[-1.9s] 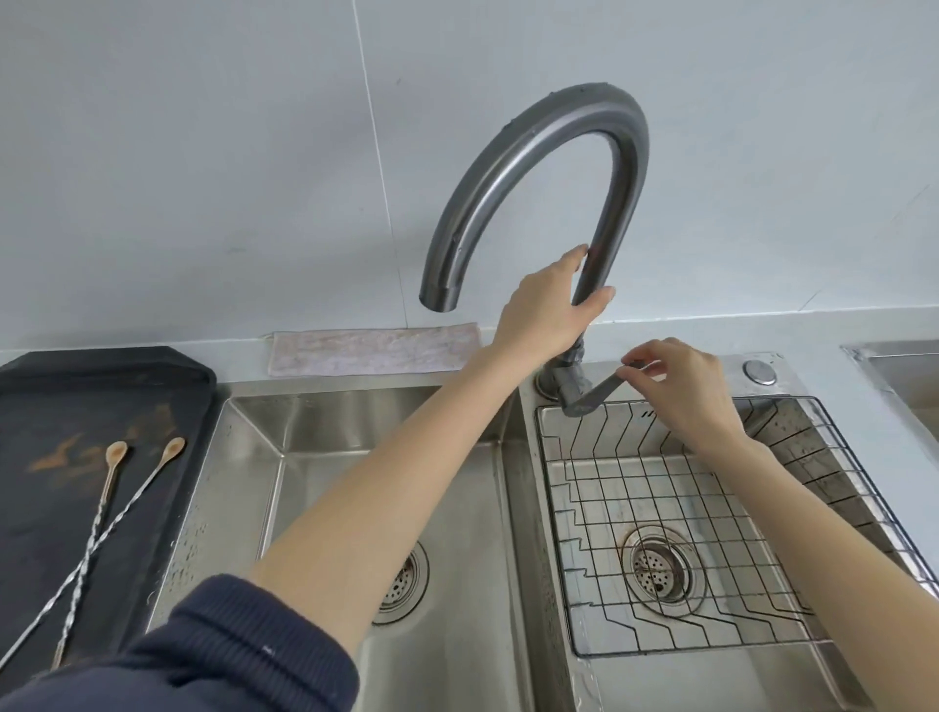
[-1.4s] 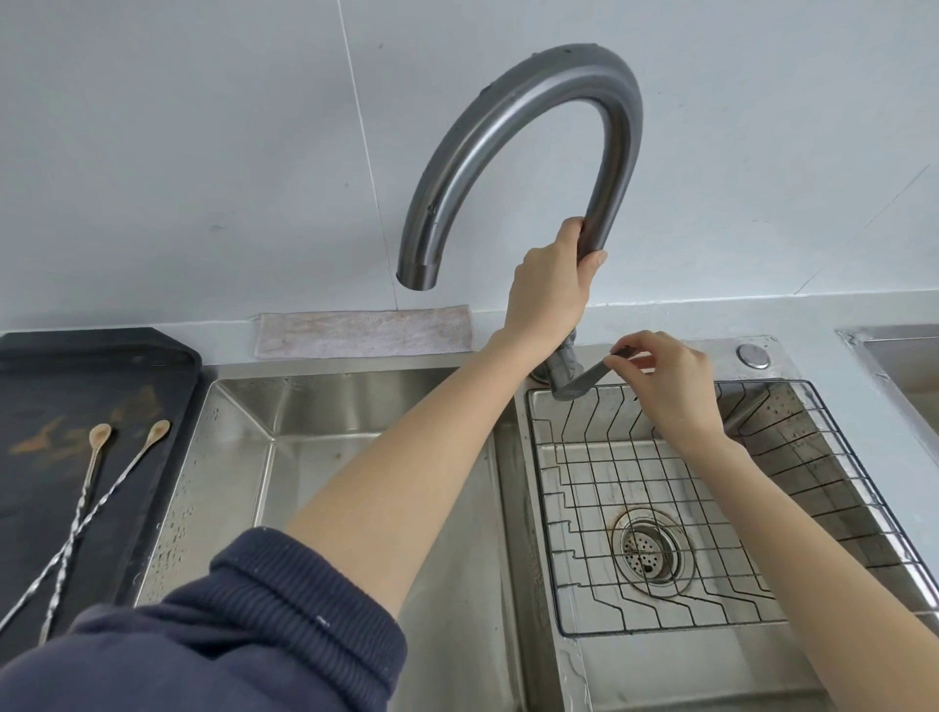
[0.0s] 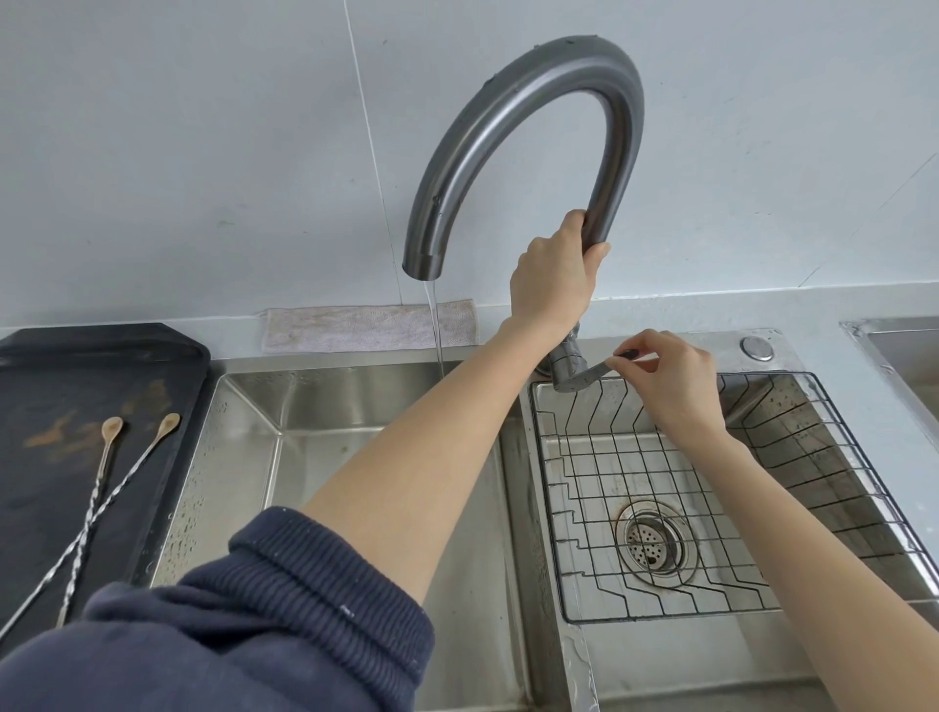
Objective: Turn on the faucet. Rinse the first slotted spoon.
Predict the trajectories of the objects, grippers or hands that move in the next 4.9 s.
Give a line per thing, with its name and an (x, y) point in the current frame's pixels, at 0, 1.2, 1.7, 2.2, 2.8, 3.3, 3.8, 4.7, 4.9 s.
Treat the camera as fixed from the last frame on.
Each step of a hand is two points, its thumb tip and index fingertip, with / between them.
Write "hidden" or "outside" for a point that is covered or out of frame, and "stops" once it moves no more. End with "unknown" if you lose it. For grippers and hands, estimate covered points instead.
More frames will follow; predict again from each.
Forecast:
twisted bar spoon with fork end: (85, 531) (85, 531) (85, 531) (85, 531) (89, 549) (69, 530) (243, 501) (416, 482) (418, 480)
left hand: (602, 239)/(582, 222) (371, 489)/(352, 417) (162, 519)/(140, 462) (58, 549)/(56, 531) (86, 543)/(78, 548) (75, 523)/(83, 520) (235, 512)/(247, 511) (420, 498)/(423, 507) (419, 504)/(425, 507)
right hand: (612, 358)/(618, 358) (430, 503)/(451, 419) (247, 516)/(259, 454) (113, 534)/(118, 522) (101, 524)/(108, 533) (83, 511)/(77, 526) (239, 464)/(236, 450) (424, 421)/(427, 416) (434, 380)/(430, 376)

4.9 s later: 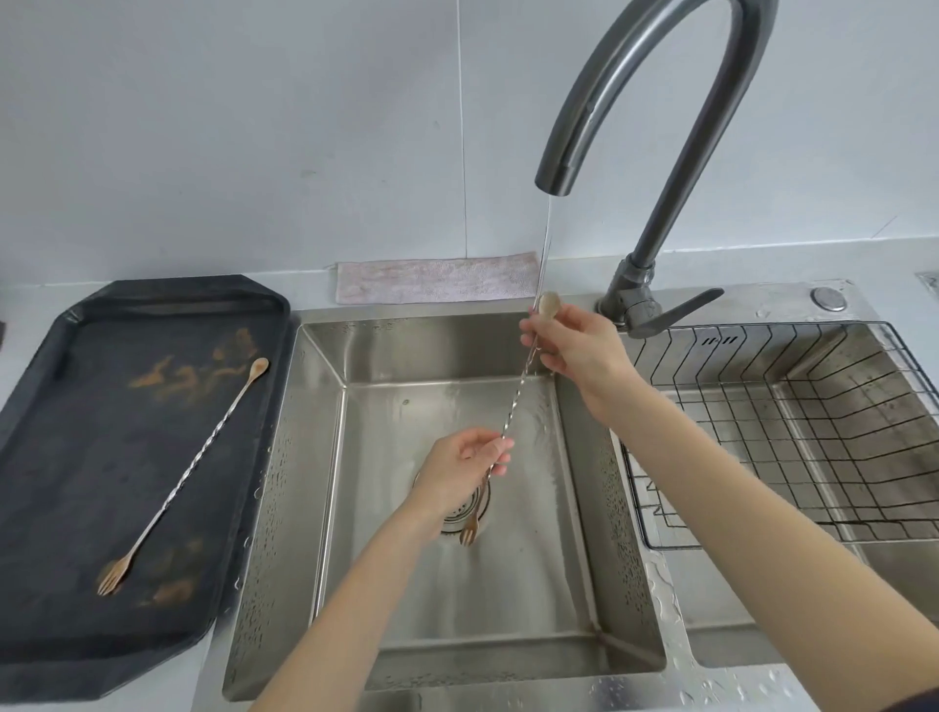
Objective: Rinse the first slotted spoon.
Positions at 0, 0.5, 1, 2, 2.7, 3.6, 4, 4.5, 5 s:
twisted bar spoon with fork end: (511, 413) (521, 376) (526, 354) (517, 366) (519, 390) (542, 349) (535, 351) (542, 340) (541, 337)
left hand: (509, 436)/(514, 439) (516, 412)/(531, 404) (518, 389)/(535, 378) (524, 393)/(533, 397) (528, 361)/(542, 373) (537, 314)/(557, 302) (546, 271)/(563, 289) (544, 261)/(558, 259) (557, 240)/(577, 277)
right hand: (527, 317)/(525, 311) (541, 250)/(529, 240) (538, 249)/(513, 254) (535, 261)/(522, 234) (533, 359)/(510, 357) (540, 373)/(517, 367) (534, 372)/(509, 369) (530, 361)/(523, 366) (526, 359)/(518, 365)

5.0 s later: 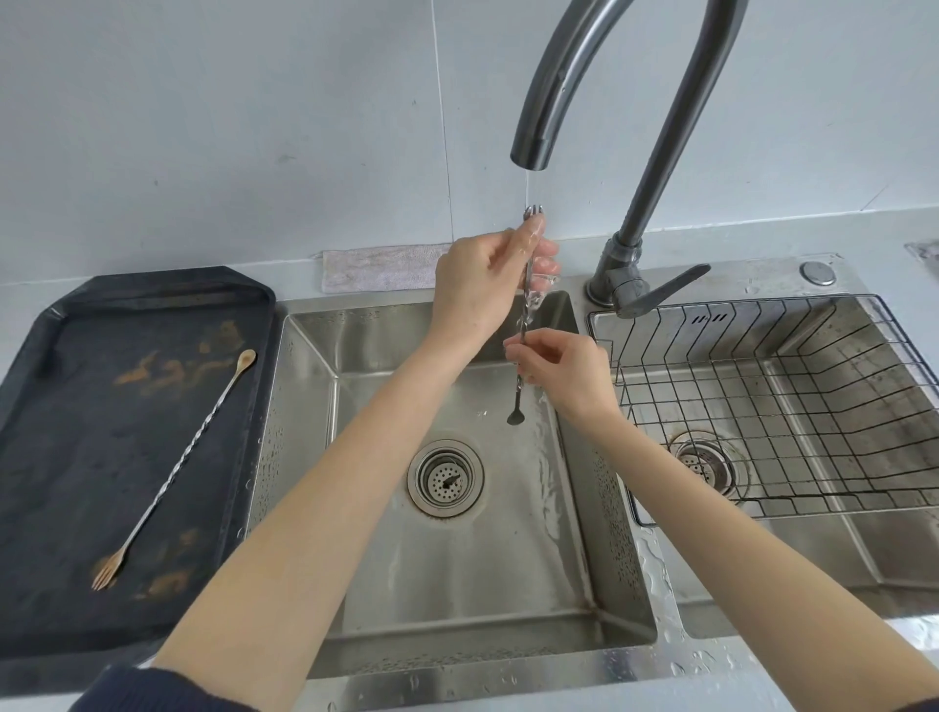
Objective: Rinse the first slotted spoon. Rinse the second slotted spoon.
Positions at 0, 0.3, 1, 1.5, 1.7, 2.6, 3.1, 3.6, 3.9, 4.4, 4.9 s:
twisted bar spoon with fork end: (525, 319) (524, 305) (512, 280) (482, 316) (479, 355) (494, 468) (488, 468) stops
left hand: (537, 218)/(558, 256) (543, 241)/(552, 236) (515, 225)/(531, 220) (474, 268)/(480, 270) (470, 317)/(475, 310) (492, 461)/(498, 456) (489, 469)/(493, 465) (464, 480)/(461, 460) (429, 473)/(424, 443) (291, 418)/(291, 378) (184, 448)/(176, 428)
right hand: (513, 341)/(505, 348) (512, 318)/(504, 333) (505, 296)/(496, 307) (499, 367)/(491, 365) (498, 402)/(491, 405) (503, 496)/(498, 492) (504, 497)/(493, 486) (500, 500)/(501, 467) (484, 481)/(481, 439) (365, 437)/(362, 392) (222, 434)/(219, 410)

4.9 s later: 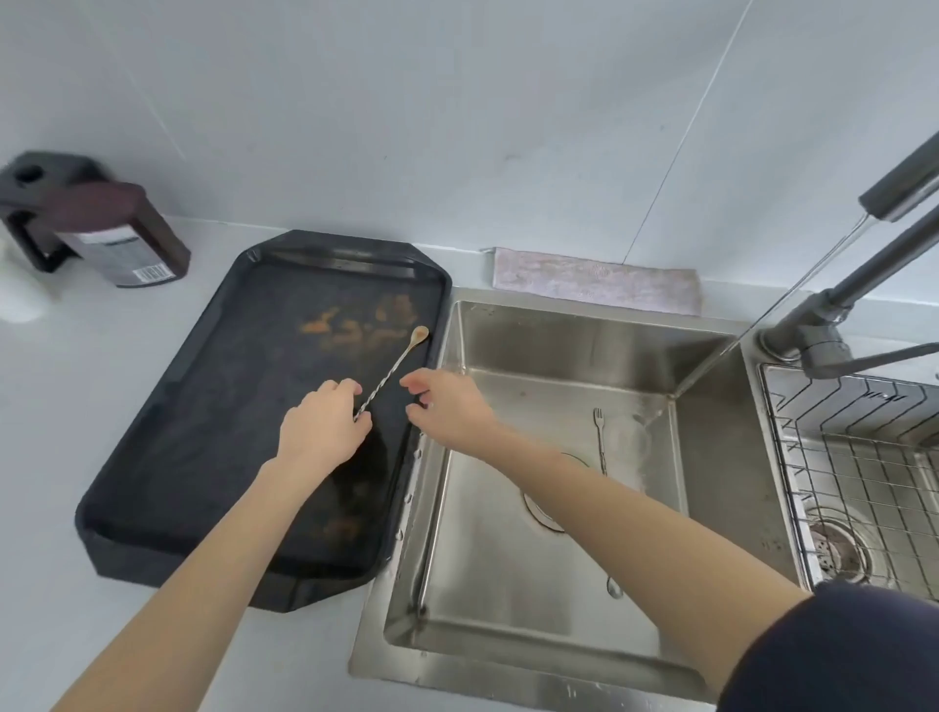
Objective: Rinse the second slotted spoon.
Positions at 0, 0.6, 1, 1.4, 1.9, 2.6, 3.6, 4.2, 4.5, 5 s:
twisted bar spoon with fork end: (357, 415) (356, 423) (372, 408) (456, 405) (614, 422) (684, 430) (705, 414) (710, 400) (742, 360) (732, 348)
left hand: (366, 406)/(354, 385) (352, 416)/(348, 413) (370, 404)/(367, 402) (449, 400)/(454, 397) (619, 430)/(614, 428) (672, 447)/(678, 455) (686, 441)/(693, 450) (689, 418)/(697, 422) (726, 386)/(732, 393) (741, 362)/(751, 363)
right hand: (414, 402)/(404, 378) (384, 420)/(388, 408) (382, 405)/(391, 388) (461, 366)/(455, 363) (631, 385)/(636, 385) (743, 326)/(738, 322) (756, 308)/(749, 294) (782, 291)/(760, 274) (780, 298)/(760, 282) (776, 324)/(745, 306)

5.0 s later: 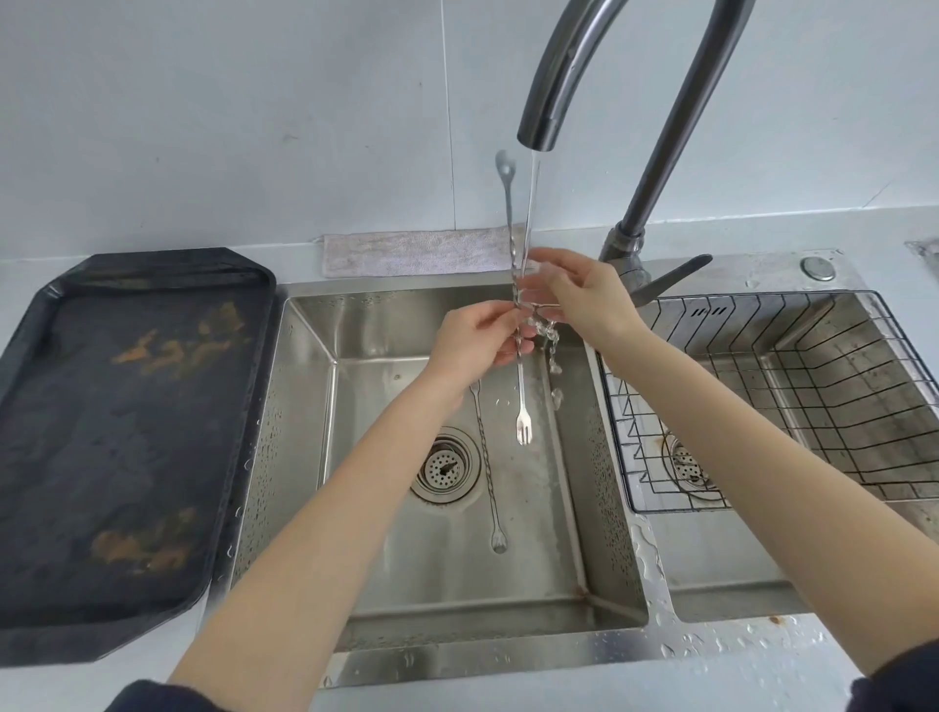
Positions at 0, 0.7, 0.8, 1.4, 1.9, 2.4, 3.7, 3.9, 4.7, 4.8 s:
twisted bar spoon with fork end: (515, 297) (509, 308) (513, 310) (522, 338) (522, 337) (517, 325) (521, 273) (519, 264) (504, 303) (494, 319)
left hand: (521, 309)/(533, 308) (497, 323)/(514, 333) (498, 335)/(517, 346) (524, 274)/(520, 269) (528, 260)/(537, 270) (541, 243)/(539, 249) (531, 251)/(538, 253) (529, 245)/(540, 247) (497, 277)/(518, 277) (488, 293)/(506, 289)
right hand: (544, 266)/(522, 252) (518, 299)/(504, 297) (512, 295)/(503, 300) (521, 294)/(511, 300) (515, 296)/(514, 303) (516, 290)/(516, 300) (513, 290)/(508, 315) (510, 289)/(512, 311) (501, 359)/(495, 358) (496, 371)/(490, 371)

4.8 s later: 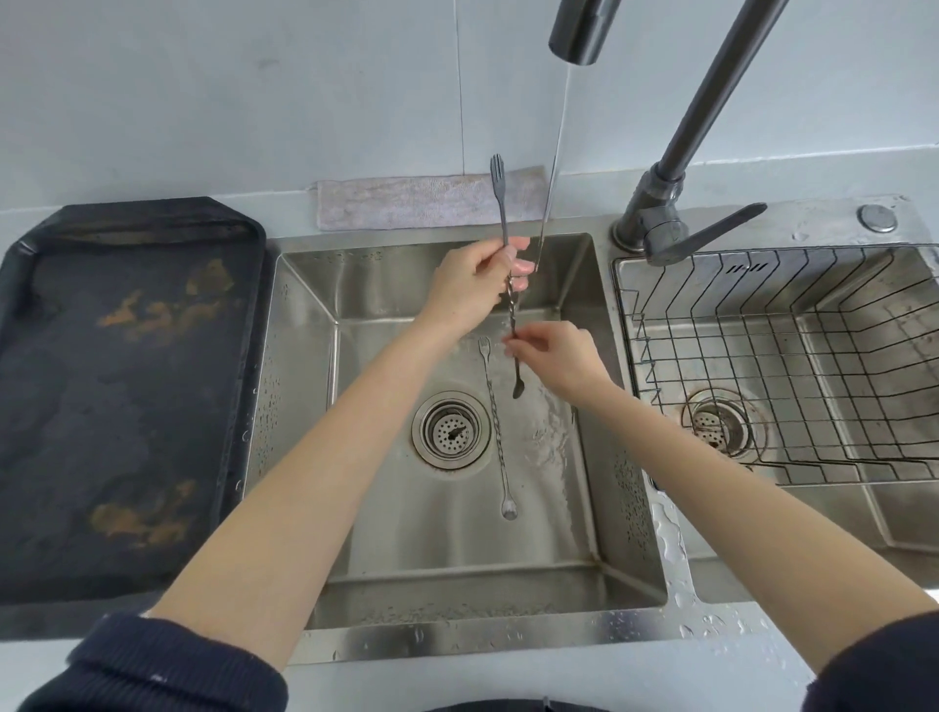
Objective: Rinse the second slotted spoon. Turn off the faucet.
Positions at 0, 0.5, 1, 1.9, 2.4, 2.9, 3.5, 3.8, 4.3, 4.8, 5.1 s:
twisted bar spoon with fork end: (509, 279) (481, 361) (480, 421) (475, 430) (479, 442) stops
left hand: (503, 250)/(523, 245) (477, 352)/(480, 333) (472, 411)/(476, 392) (464, 423)/(469, 411) (454, 425)/(454, 410) (521, 346)/(520, 314) (714, 166)/(678, 136) (758, 80)/(710, 52) (764, 39)/(733, 43) (760, 39)/(732, 43) (737, 56)/(720, 34)
right hand: (510, 337)/(503, 336) (486, 401)/(484, 403) (482, 444)/(481, 447) (493, 454)/(480, 450) (516, 451)/(509, 416) (618, 407)/(600, 357) (762, 263)/(743, 238) (772, 227)/(769, 184) (750, 209)/(734, 204) (745, 193)/(732, 185) (728, 184)/(702, 167)

